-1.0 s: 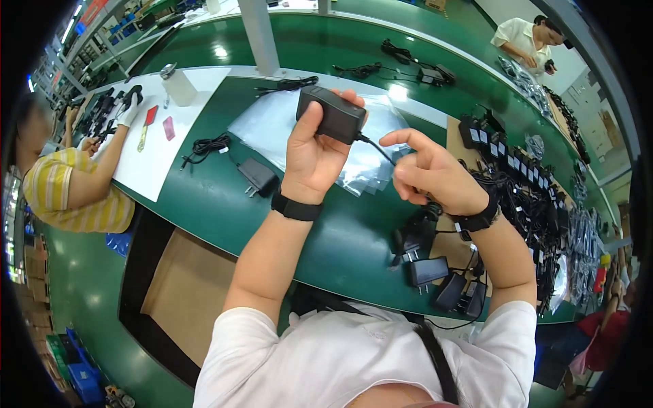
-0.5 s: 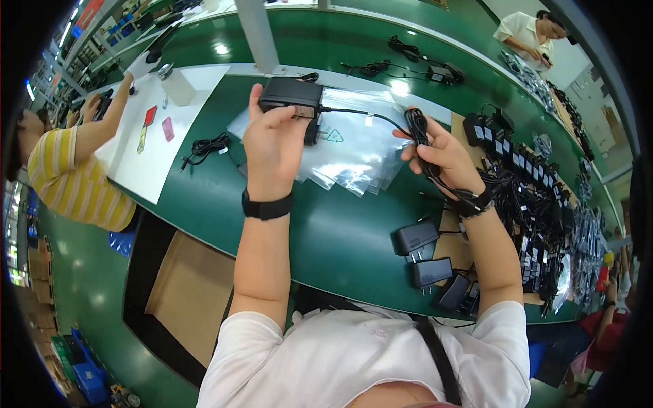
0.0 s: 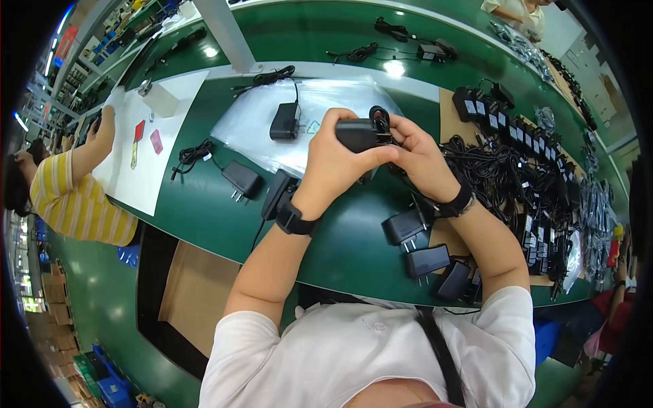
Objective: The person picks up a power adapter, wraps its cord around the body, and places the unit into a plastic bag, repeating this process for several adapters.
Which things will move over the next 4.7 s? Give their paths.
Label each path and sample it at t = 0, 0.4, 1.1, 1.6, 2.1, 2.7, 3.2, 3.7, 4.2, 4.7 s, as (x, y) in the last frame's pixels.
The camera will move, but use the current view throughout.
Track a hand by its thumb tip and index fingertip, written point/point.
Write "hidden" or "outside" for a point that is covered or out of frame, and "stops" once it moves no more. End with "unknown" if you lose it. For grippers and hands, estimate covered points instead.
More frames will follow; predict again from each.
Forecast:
black power adapter with cord: (359, 134) (352, 128) (340, 131) (300, 126) (343, 139) (355, 135) (468, 80) (452, 77) (449, 80) (432, 86)
left hand: (390, 150)/(353, 120) (389, 137)/(349, 118) (383, 137)/(336, 116) (350, 120)/(295, 105) (379, 142)/(342, 121) (376, 135)/(365, 118) (375, 146)/(354, 133) (364, 141)/(355, 139) (351, 128)/(328, 111) (344, 143)/(324, 154)
right hand: (386, 146)/(375, 113) (382, 143)/(378, 110) (379, 169)/(376, 110) (383, 145)/(377, 153) (381, 140)/(367, 137) (371, 164)/(386, 119) (488, 92)/(479, 76) (465, 88)/(470, 74) (462, 88)/(467, 76) (441, 94)/(448, 81)

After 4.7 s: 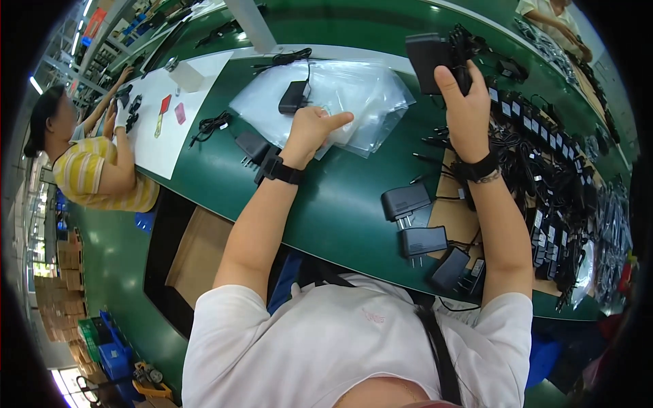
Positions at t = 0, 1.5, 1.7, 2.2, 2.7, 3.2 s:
black power adapter with cord: (431, 62) (376, 113) (369, 78) (355, 103) (349, 98) (337, 103)
clear plastic bag: (362, 114) (358, 101) (375, 61) (370, 88) (374, 107) (363, 115)
left hand: (350, 119)/(330, 128) (376, 119)/(369, 118) (390, 123)/(383, 123) (345, 55)/(313, 38) (355, 92)/(367, 90) (355, 106)/(359, 95)
right hand: (437, 68)/(450, 59) (378, 124)/(378, 118) (379, 88)/(386, 72) (368, 102)/(367, 85) (369, 111)/(370, 88) (354, 135)/(361, 90)

